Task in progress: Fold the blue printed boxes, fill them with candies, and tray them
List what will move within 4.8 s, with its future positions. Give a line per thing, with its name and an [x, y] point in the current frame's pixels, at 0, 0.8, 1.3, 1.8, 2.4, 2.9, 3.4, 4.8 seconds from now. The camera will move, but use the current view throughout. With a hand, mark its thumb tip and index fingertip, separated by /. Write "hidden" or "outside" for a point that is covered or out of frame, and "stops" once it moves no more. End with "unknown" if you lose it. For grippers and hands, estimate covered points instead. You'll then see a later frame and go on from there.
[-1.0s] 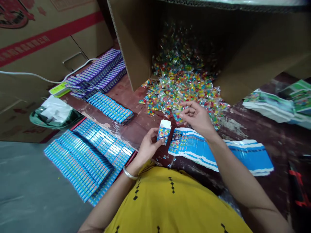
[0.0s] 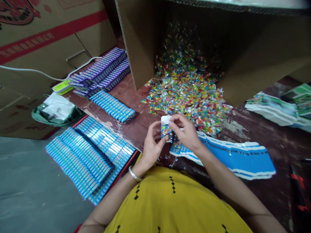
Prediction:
small blue printed box: [166, 130] [169, 139] [168, 138] [160, 132] [133, 117] hidden hidden hidden
small blue printed box: [177, 142] [177, 142] [177, 142] [177, 142] [177, 142] [178, 139] [181, 140] [166, 138]
left hand: [170, 137]/[162, 124] [170, 138]/[161, 128] [169, 139]/[165, 127] [160, 132]/[155, 127] [137, 120]/[131, 112] [179, 151]/[173, 133] [180, 149]/[174, 133] [166, 138]/[162, 126]
right hand: [170, 124]/[169, 123] [167, 129]/[171, 128] [168, 128]/[170, 130] [161, 142]/[159, 122] [185, 128]/[184, 119] [181, 129]/[179, 129] [181, 130]/[180, 129] [168, 134]/[170, 123]

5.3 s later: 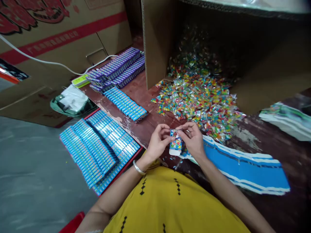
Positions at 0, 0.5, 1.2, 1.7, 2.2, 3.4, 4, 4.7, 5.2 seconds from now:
small blue printed box: [176, 142] [176, 143] [174, 141] [169, 132] [174, 132] [174, 139] [173, 140] [146, 118] [145, 117]
left hand: [177, 138]/[170, 130] [178, 142]/[172, 130] [172, 136]/[164, 132] [168, 137]/[166, 135] [174, 138]/[171, 134] [175, 139]/[167, 130] [174, 140]/[172, 128] [147, 121]/[146, 118] [182, 154]/[178, 136]
right hand: [179, 131]/[183, 129] [178, 130]/[180, 132] [182, 121]/[183, 117] [189, 112]/[190, 114] [179, 124]/[178, 126] [175, 130]/[177, 128] [174, 130]/[175, 132] [177, 132]/[179, 116] [187, 131]/[186, 132]

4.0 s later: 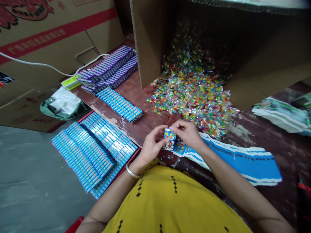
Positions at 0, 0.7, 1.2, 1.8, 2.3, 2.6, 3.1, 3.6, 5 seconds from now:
small blue printed box: [169, 140] [141, 118] stops
small blue printed box: [182, 144] [182, 144] [183, 142] [185, 138] [174, 135] [175, 144] [173, 133] [176, 141] [174, 143]
left hand: [170, 140]/[167, 128] [143, 121]/[142, 119] [180, 153]/[175, 135] [186, 149]/[177, 131] [175, 138]/[179, 129] [177, 146]/[181, 141] [171, 133]/[167, 126] [172, 139]/[169, 131] [172, 142]/[170, 130]
right hand: [170, 129]/[171, 131] [174, 131]/[174, 115] [183, 130]/[183, 130] [182, 126]/[181, 128] [178, 138]/[176, 122] [177, 147]/[176, 143] [175, 132]/[177, 135] [175, 132]/[173, 129] [171, 132]/[174, 134]

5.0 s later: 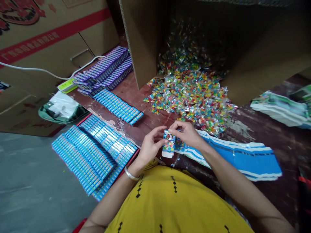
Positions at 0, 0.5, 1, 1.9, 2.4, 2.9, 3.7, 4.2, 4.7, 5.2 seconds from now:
small blue printed box: [169, 143] [162, 137] [164, 133] [168, 136] [167, 139] [167, 139] [138, 118] hidden hidden hidden
small blue printed box: hidden [181, 140] [181, 140] [181, 140] [181, 140] [181, 140] [181, 140] [181, 138] [182, 134] [173, 141]
left hand: [169, 141]/[167, 129] [160, 134]/[153, 127] [165, 140]/[163, 133] [170, 138]/[166, 130] [168, 138]/[160, 129] [167, 138]/[164, 127] [142, 121]/[138, 117] [180, 148]/[174, 131] [185, 145]/[178, 128] [175, 143]/[180, 136]
right hand: [168, 132]/[172, 134] [183, 121]/[180, 120] [178, 112]/[178, 111] [169, 129]/[168, 129] [167, 130]/[170, 129] [168, 132]/[168, 131] [180, 128]/[180, 113] [181, 127]/[179, 126] [182, 123]/[183, 125] [175, 139]/[177, 135]

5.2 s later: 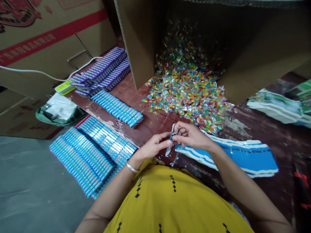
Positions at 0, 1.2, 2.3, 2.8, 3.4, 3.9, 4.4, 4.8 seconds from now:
small blue printed box: [171, 140] [170, 139] [168, 142] [168, 141] [164, 131] [165, 131] [164, 132] [165, 139]
left hand: [172, 142]/[178, 135] [169, 137]/[163, 128] [168, 138]/[167, 126] [165, 135]/[158, 133] [164, 137]/[161, 133] [166, 136]/[164, 133] [166, 137]/[161, 126] [166, 139]/[158, 129]
right hand: [173, 138]/[175, 135] [171, 127]/[175, 126] [170, 130]/[173, 132] [179, 115]/[181, 114] [182, 111]/[183, 110] [171, 121]/[169, 123] [167, 129]/[165, 125] [165, 129]/[168, 125]

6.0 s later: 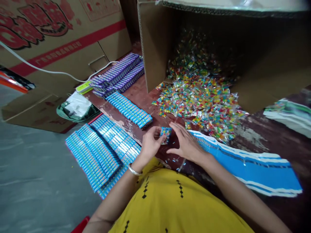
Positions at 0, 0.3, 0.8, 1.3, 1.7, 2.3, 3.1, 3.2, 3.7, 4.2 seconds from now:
small blue printed box: [165, 135] [149, 123] hidden hidden hidden hidden hidden hidden hidden hidden
small blue printed box: [190, 144] [190, 144] [189, 142] [190, 137] [178, 138] [176, 136] [179, 144] [178, 145] [178, 145] [174, 144]
left hand: [166, 135]/[163, 129] [152, 125]/[151, 120] [187, 153]/[181, 133] [194, 149]/[185, 132] [180, 138]/[184, 132] [175, 137]/[170, 127] [177, 141]/[171, 132] [178, 142]/[171, 133] [178, 144]/[176, 130] [171, 137]/[165, 133]
right hand: [169, 148]/[170, 124] [189, 131]/[190, 118] [190, 131]/[189, 131] [189, 127]/[192, 130] [182, 142]/[179, 130] [180, 133]/[179, 136] [180, 133]/[184, 133] [178, 134]/[183, 134] [179, 132]/[183, 136] [192, 122]/[191, 121]

